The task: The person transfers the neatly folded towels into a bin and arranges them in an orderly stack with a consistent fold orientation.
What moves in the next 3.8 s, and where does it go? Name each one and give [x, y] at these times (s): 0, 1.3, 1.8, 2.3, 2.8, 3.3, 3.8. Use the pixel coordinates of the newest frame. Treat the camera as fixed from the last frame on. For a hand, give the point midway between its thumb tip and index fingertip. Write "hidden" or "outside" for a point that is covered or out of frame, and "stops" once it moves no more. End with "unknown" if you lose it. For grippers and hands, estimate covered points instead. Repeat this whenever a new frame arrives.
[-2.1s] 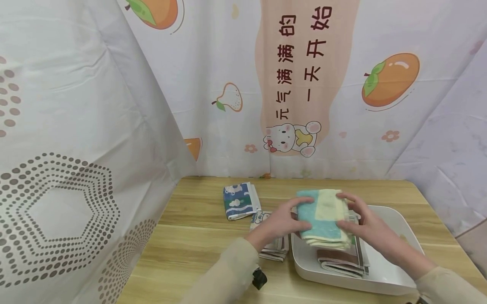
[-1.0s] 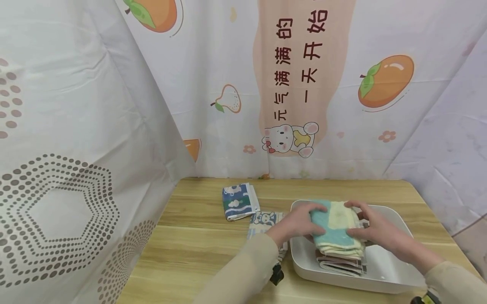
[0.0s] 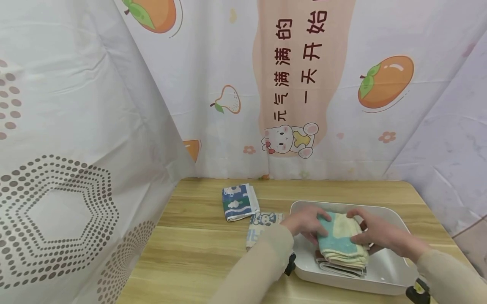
left hand: [330, 232] [328, 236] [328, 240] [327, 240] [325, 235] [309, 219] [286, 210]
right hand: [350, 230] [351, 239] [351, 241] [354, 241] [364, 238] [377, 230] [387, 225]

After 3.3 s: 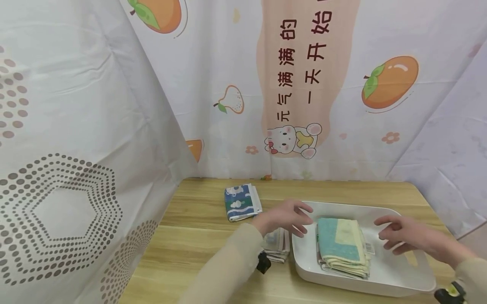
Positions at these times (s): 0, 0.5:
left hand: [313, 219] [289, 211]
right hand: [381, 231] [391, 226]

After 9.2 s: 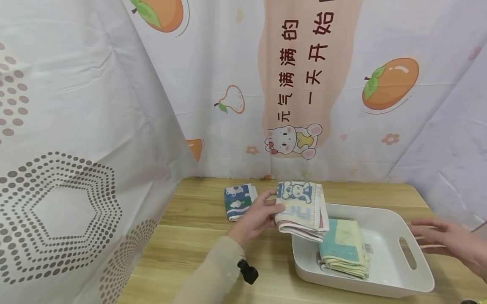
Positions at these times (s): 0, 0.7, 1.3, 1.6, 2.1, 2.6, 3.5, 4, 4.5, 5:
cream folded towel with blue cartoon print: [301, 209] [313, 211] [327, 212] [332, 212] [336, 213] [337, 217] [340, 224] [343, 232] [346, 237] [347, 241]
left hand: [283, 201] [296, 202] [307, 203] [313, 204] [318, 205] [316, 205] [325, 215] [327, 224] [330, 230] [333, 235]
right hand: [420, 229] [391, 209] [366, 205] [362, 202] [358, 205] [361, 208] [358, 216] [358, 226] [359, 232] [359, 236]

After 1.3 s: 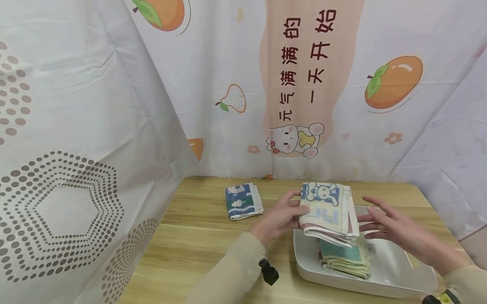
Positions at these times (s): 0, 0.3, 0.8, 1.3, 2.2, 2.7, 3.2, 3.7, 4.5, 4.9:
cream folded towel with blue cartoon print: [329, 212] [334, 212] [338, 213] [339, 217] [343, 223] [345, 232] [348, 237] [349, 241] stops
left hand: [309, 202] [314, 203] [319, 205] [318, 204] [326, 215] [329, 224] [332, 230] [334, 235] [336, 239] [337, 240]
right hand: [368, 205] [364, 202] [360, 205] [363, 208] [360, 216] [360, 226] [361, 231] [362, 236] [362, 243] [362, 245]

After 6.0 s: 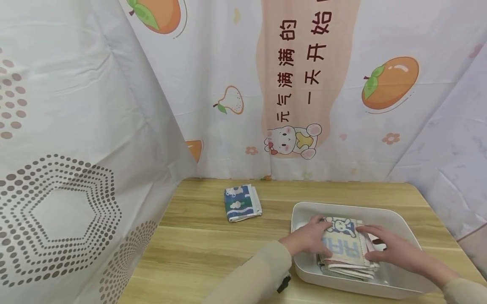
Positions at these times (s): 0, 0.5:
left hand: [335, 242] [325, 225]
right hand: [362, 245] [379, 229]

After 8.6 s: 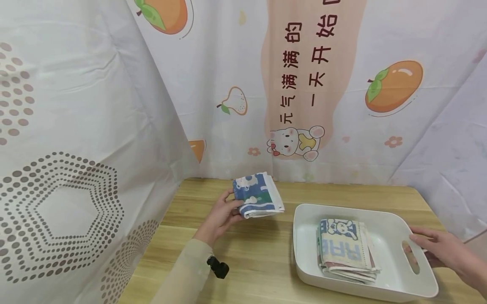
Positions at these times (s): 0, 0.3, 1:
dark blue and green folded towel: [258, 195] [267, 192] [291, 193]
left hand: [239, 197] [248, 194] [270, 192]

